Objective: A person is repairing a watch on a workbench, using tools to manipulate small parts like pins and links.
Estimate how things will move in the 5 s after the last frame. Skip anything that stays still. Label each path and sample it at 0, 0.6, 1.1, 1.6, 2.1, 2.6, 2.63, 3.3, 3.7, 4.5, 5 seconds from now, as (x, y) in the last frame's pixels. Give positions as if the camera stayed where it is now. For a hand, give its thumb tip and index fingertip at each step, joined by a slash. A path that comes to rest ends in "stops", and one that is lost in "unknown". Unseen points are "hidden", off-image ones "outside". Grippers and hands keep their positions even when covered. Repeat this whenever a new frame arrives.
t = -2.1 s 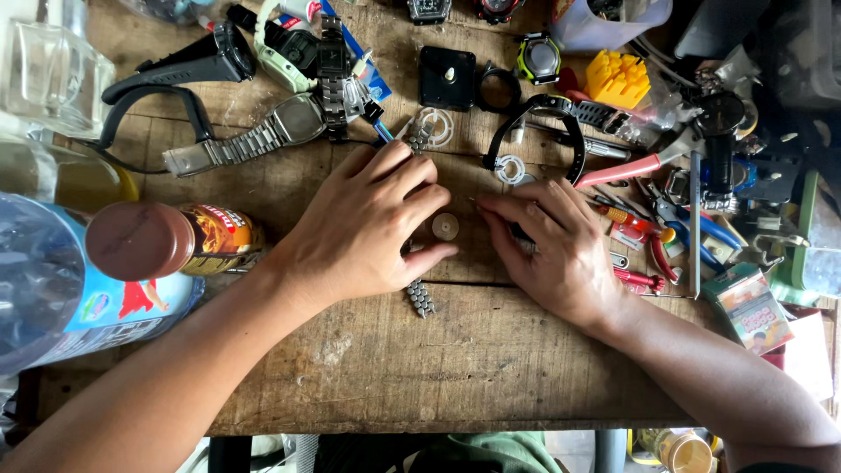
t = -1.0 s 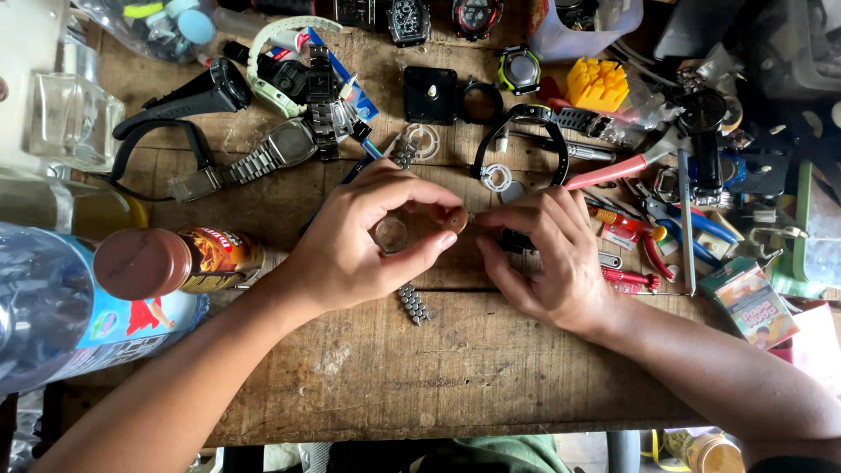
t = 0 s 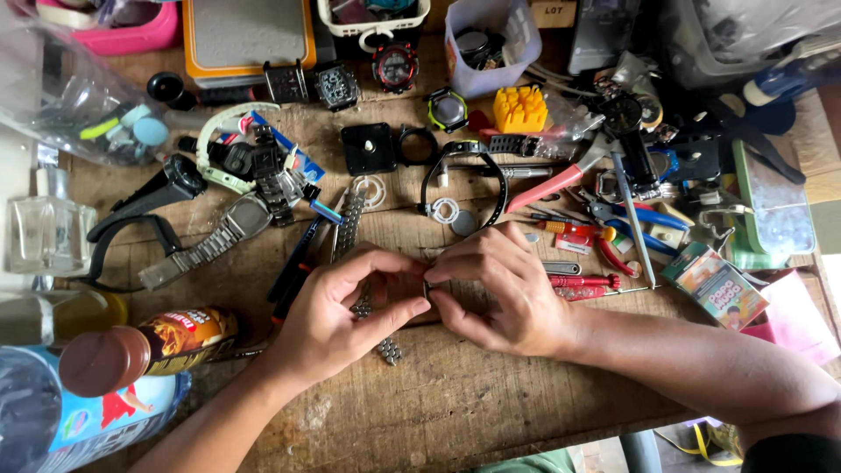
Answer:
round watch dial: (426, 288) (430, 288) hidden hidden hidden hidden hidden (413, 282) stops
left hand: (424, 310)/(423, 280) (428, 303)/(422, 279) (424, 297)/(421, 285) (422, 301)/(416, 284) (423, 308)/(421, 294) (425, 310)/(420, 294) (424, 310)/(418, 294) (416, 302)/(407, 269) (415, 298)/(403, 268) (414, 298)/(402, 271) (416, 301)/(402, 276)
right hand: (436, 295)/(435, 275) (441, 291)/(440, 275) (435, 297)/(432, 284) (434, 298)/(433, 288) (429, 307)/(438, 299) (429, 304)/(436, 296) (429, 303)/(435, 295) (443, 280)/(436, 268) (442, 275)/(434, 264) (436, 290)/(430, 274) (428, 295)/(427, 278)

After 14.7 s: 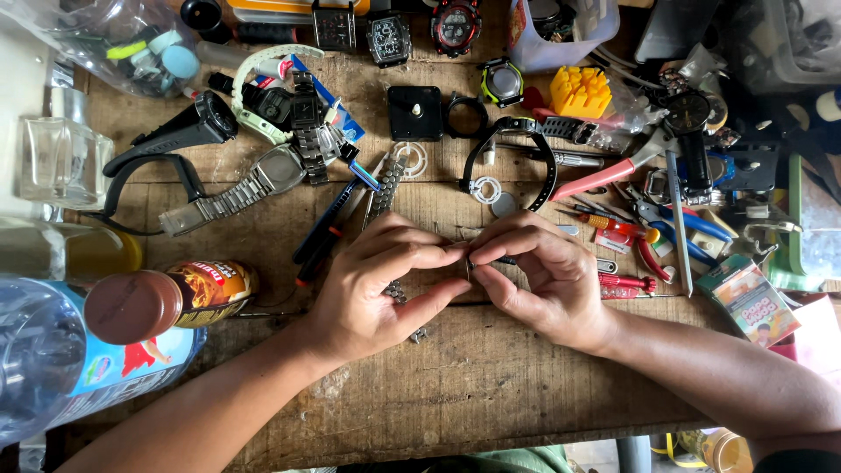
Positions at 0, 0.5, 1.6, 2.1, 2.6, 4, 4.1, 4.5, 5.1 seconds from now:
right hand: (481, 272)/(477, 259) (483, 273)/(480, 255) (494, 254)/(483, 242) (485, 263)/(482, 247) (481, 268)/(479, 251) (479, 279)/(480, 259) stops

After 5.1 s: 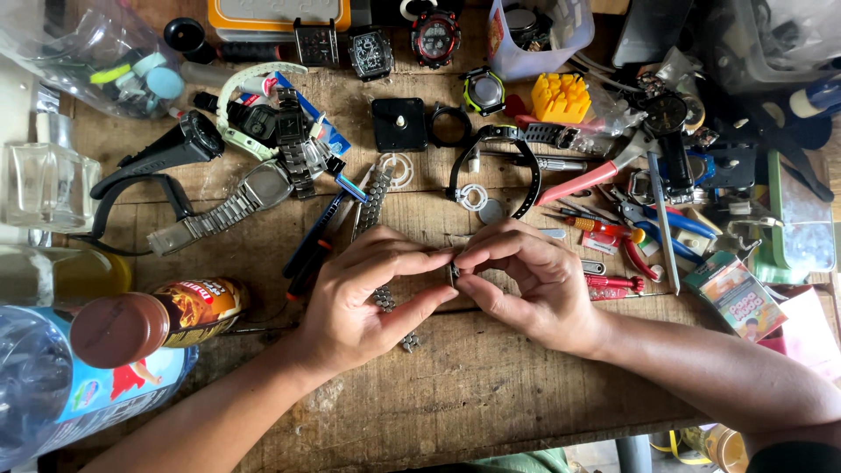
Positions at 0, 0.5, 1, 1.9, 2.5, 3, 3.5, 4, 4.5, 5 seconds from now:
left hand: (455, 291)/(449, 262) (449, 290)/(444, 258) (442, 294)/(446, 262) (440, 295)/(453, 259) (441, 286)/(451, 281) (440, 279)/(453, 266) (434, 284)/(453, 266) (439, 282)/(455, 255) (435, 283)/(447, 252) (439, 287)/(446, 253)
right hand: (467, 286)/(464, 264) (463, 284)/(459, 261) (463, 291)/(460, 256) (459, 288)/(461, 262) (450, 286)/(456, 267) (454, 277)/(451, 268) (455, 270)/(455, 256) (460, 269)/(452, 251) (465, 266)/(456, 244) (459, 271)/(453, 255)

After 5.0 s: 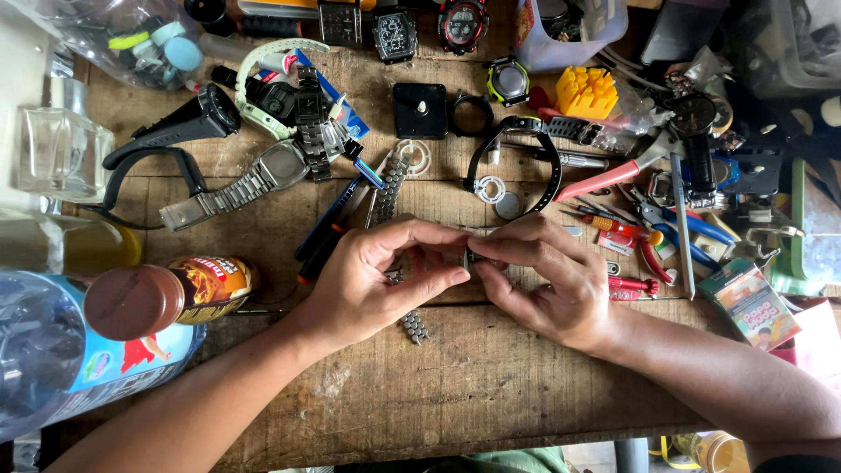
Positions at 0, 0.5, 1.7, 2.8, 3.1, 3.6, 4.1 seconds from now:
left hand: (459, 278)/(468, 243) (461, 278)/(464, 246) (458, 263)/(464, 247) (458, 273)/(465, 243) (457, 272)/(462, 244) (454, 263)/(461, 255) (451, 262)/(457, 255)

